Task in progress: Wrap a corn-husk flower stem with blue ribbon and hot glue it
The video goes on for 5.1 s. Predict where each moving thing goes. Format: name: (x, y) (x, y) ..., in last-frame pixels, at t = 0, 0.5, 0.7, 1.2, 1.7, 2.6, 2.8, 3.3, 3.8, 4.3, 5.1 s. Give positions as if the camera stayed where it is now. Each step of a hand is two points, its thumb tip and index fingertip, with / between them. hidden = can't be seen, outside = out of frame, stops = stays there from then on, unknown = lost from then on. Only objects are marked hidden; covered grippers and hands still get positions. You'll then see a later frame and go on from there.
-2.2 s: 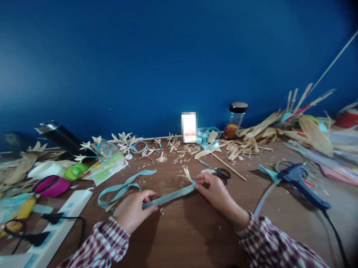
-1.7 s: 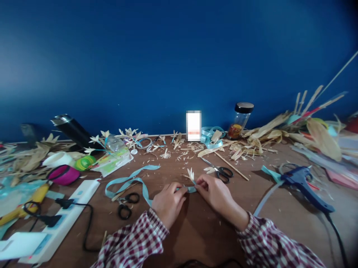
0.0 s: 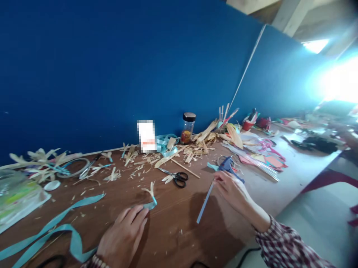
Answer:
long light blue ribbon: (63, 228) (65, 227) (64, 227) (58, 228) (50, 234) (54, 232) stops
blue hot glue gun: (228, 165) (230, 165) (239, 159) (207, 181) (174, 201) (172, 202) (172, 200) (168, 200) (167, 201) (164, 199) (163, 199)
right hand: (214, 181)/(212, 177) (236, 173)/(235, 167) (244, 170)/(243, 164) (212, 191)/(212, 198) (182, 211)/(182, 213) (179, 212)/(177, 208) (178, 212)/(178, 209) (174, 212)/(175, 210) (173, 211)/(175, 207) (170, 209)/(169, 204) (171, 202)/(177, 212)

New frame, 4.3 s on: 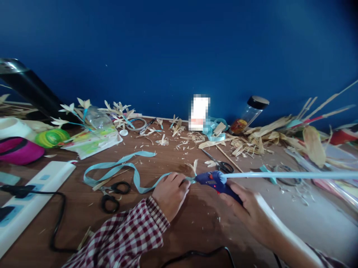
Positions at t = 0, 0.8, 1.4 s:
right hand: (222, 194)/(217, 187) (224, 188)/(226, 200) (223, 190)/(223, 200)

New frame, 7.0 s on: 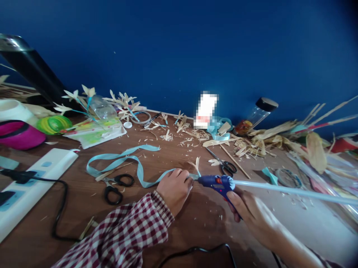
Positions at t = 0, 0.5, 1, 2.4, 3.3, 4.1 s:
long light blue ribbon: (131, 157) (131, 157) (130, 157) (140, 157) (132, 157) (135, 158)
blue hot glue gun: (221, 184) (223, 183) (220, 182) (299, 183) stops
left hand: (192, 184)/(191, 183) (191, 184)/(191, 182) (190, 184)/(191, 182) (190, 184)/(193, 178) (189, 184)/(192, 181) (195, 168)/(200, 169)
right hand: (230, 194)/(233, 209) (230, 192)/(233, 208) (228, 190)/(229, 200) (307, 192)/(308, 190) (198, 167)/(205, 174) (204, 169)/(208, 172)

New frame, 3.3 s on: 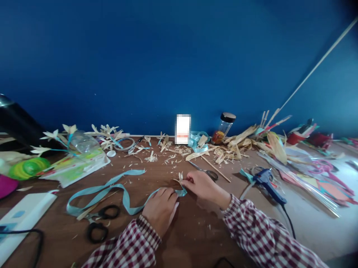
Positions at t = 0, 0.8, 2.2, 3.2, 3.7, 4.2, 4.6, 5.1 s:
corn-husk flower: (181, 181) (184, 177) (188, 181) (184, 180) (182, 179) stops
long light blue ribbon: (116, 186) (118, 186) (121, 192) (125, 192) (124, 193) stops
left hand: (176, 201)/(178, 197) (178, 183)/(184, 184) (183, 196)/(182, 198) (181, 194)/(182, 196) (183, 194)/(181, 194) (180, 192)/(173, 181) (179, 191)/(173, 174) (177, 188)/(171, 174)
right hand: (181, 182)/(189, 187) (184, 183)/(189, 185) (189, 189)/(191, 188) (182, 187)/(187, 183) (182, 184)/(186, 182) (182, 183)/(186, 181) (182, 184)/(186, 182) (182, 182)/(184, 178)

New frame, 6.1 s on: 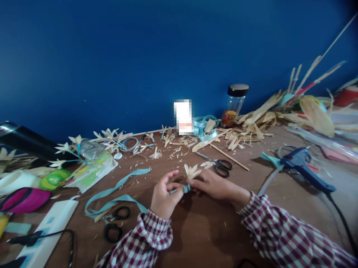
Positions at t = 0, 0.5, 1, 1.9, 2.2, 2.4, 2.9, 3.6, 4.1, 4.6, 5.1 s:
corn-husk flower: (190, 174) (189, 176) (188, 175) (185, 177) (184, 177) (183, 177) (181, 177) (185, 176) (186, 175) (185, 175) (184, 179)
left hand: (185, 186)/(178, 172) (182, 187)/(180, 174) (186, 188)/(180, 174) (185, 188)/(180, 175) (184, 188)/(181, 176) (185, 188)/(181, 175) (184, 186)/(180, 176) (186, 188)/(188, 192) (182, 184)/(183, 194) (185, 188)/(185, 190) (189, 193)/(187, 195)
right hand: (189, 183)/(194, 192) (191, 184)/(190, 189) (189, 182)/(189, 186) (188, 184)/(189, 186) (187, 183)/(190, 185) (187, 184)/(190, 186) (185, 184)/(188, 186) (187, 183)/(192, 190) stops

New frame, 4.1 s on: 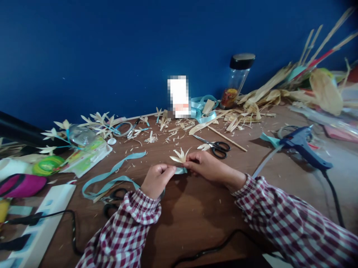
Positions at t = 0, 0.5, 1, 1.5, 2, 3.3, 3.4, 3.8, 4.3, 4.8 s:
left hand: (177, 166)/(179, 176) (180, 170)/(181, 171) (184, 174)/(183, 177) (180, 170)/(180, 172) (181, 170)/(180, 172) (179, 168)/(179, 170) (180, 168)/(180, 170) stops
right hand: (183, 164)/(188, 171) (184, 164)/(188, 170) (183, 167)/(187, 172) (183, 163)/(186, 173) (184, 170)/(184, 171) (183, 171)/(180, 170) (183, 170)/(182, 169) (182, 167)/(179, 169) (182, 168)/(183, 168) (184, 166)/(188, 169)

